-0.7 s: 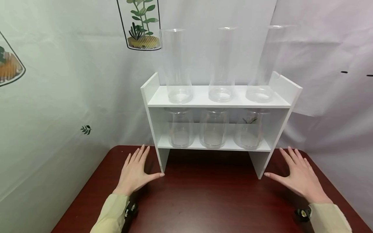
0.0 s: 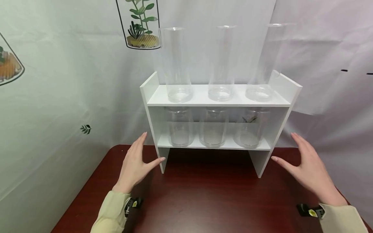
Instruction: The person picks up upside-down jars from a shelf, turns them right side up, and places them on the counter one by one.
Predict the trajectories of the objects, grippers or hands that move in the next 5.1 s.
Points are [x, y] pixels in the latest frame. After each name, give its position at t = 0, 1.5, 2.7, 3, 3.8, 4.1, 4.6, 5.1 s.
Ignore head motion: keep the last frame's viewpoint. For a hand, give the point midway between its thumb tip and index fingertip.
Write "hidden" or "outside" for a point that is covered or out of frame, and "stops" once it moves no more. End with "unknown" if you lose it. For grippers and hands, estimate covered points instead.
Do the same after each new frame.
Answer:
tall clear plastic jar with lid: [270, 63] [270, 63] [270, 63] [271, 62] [269, 79] [262, 93] [248, 119] [232, 148]
left hand: [151, 147] [150, 119] stops
right hand: [285, 147] [278, 88] [268, 78] [269, 81] [263, 106] [257, 118] [246, 139] [235, 164]

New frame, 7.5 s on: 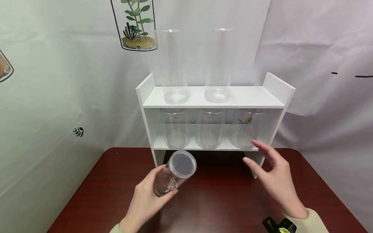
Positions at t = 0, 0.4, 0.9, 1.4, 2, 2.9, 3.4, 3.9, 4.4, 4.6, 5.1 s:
tall clear plastic jar with lid: [174, 175] [152, 167] [132, 161] [133, 156] [141, 150] stops
left hand: [168, 180] [144, 177] [126, 172] [127, 162] [135, 155] [128, 150] [134, 139] [157, 133] [183, 125] [193, 119] [207, 93]
right hand: [248, 152] [273, 140] [268, 136] stops

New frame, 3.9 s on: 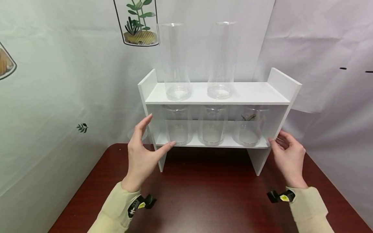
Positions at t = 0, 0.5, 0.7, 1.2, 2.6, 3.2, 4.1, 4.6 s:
tall clear plastic jar with lid: [223, 61] [223, 61] [223, 61] [223, 61] [224, 61] [220, 57] [239, 85] [230, 108]
left hand: [159, 130] [185, 122] [195, 116] [209, 89] [218, 80] [216, 78] [232, 108] [224, 129]

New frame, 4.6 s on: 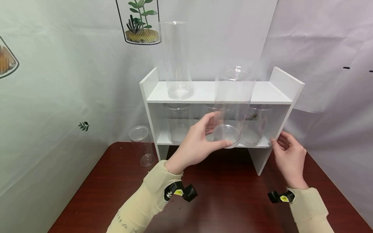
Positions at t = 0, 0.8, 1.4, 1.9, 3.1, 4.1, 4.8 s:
tall clear plastic jar with lid: [232, 107] [212, 154] [214, 168] [217, 169] [224, 180] [245, 172] [257, 170]
left hand: [225, 129] [204, 168] [199, 180] [198, 181] [203, 166] [158, 144] [151, 135]
right hand: [275, 136] [274, 136] [276, 135] [263, 143] [229, 186] [245, 180] [259, 178]

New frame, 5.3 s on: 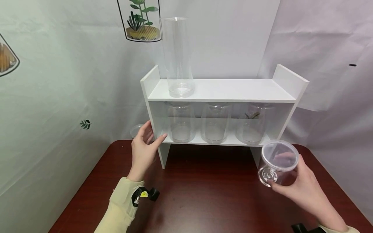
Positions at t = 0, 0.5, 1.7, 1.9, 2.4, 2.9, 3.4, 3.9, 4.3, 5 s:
tall clear plastic jar with lid: [275, 164] [296, 157] [289, 152] [289, 152] [297, 151] stops
right hand: [276, 173] [297, 166] [289, 159] [290, 158] [302, 151] [310, 143] [299, 132] [259, 118] [226, 99] [186, 79]

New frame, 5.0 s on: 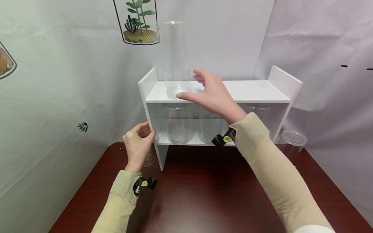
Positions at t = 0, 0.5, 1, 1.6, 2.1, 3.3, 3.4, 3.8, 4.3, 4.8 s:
tall clear plastic jar with lid: [175, 61] [175, 61] [175, 60] [190, 55] [214, 61] [226, 126] [224, 132] [219, 150] [209, 167] [210, 172]
left hand: [148, 126] [148, 126] [148, 126] [148, 126] [148, 126] [148, 126] [149, 126] [148, 126] [146, 125] [157, 137]
right hand: [183, 81] [178, 80] [179, 80] [192, 80] [210, 89] [225, 146] [225, 151] [224, 166] [227, 172] [226, 173]

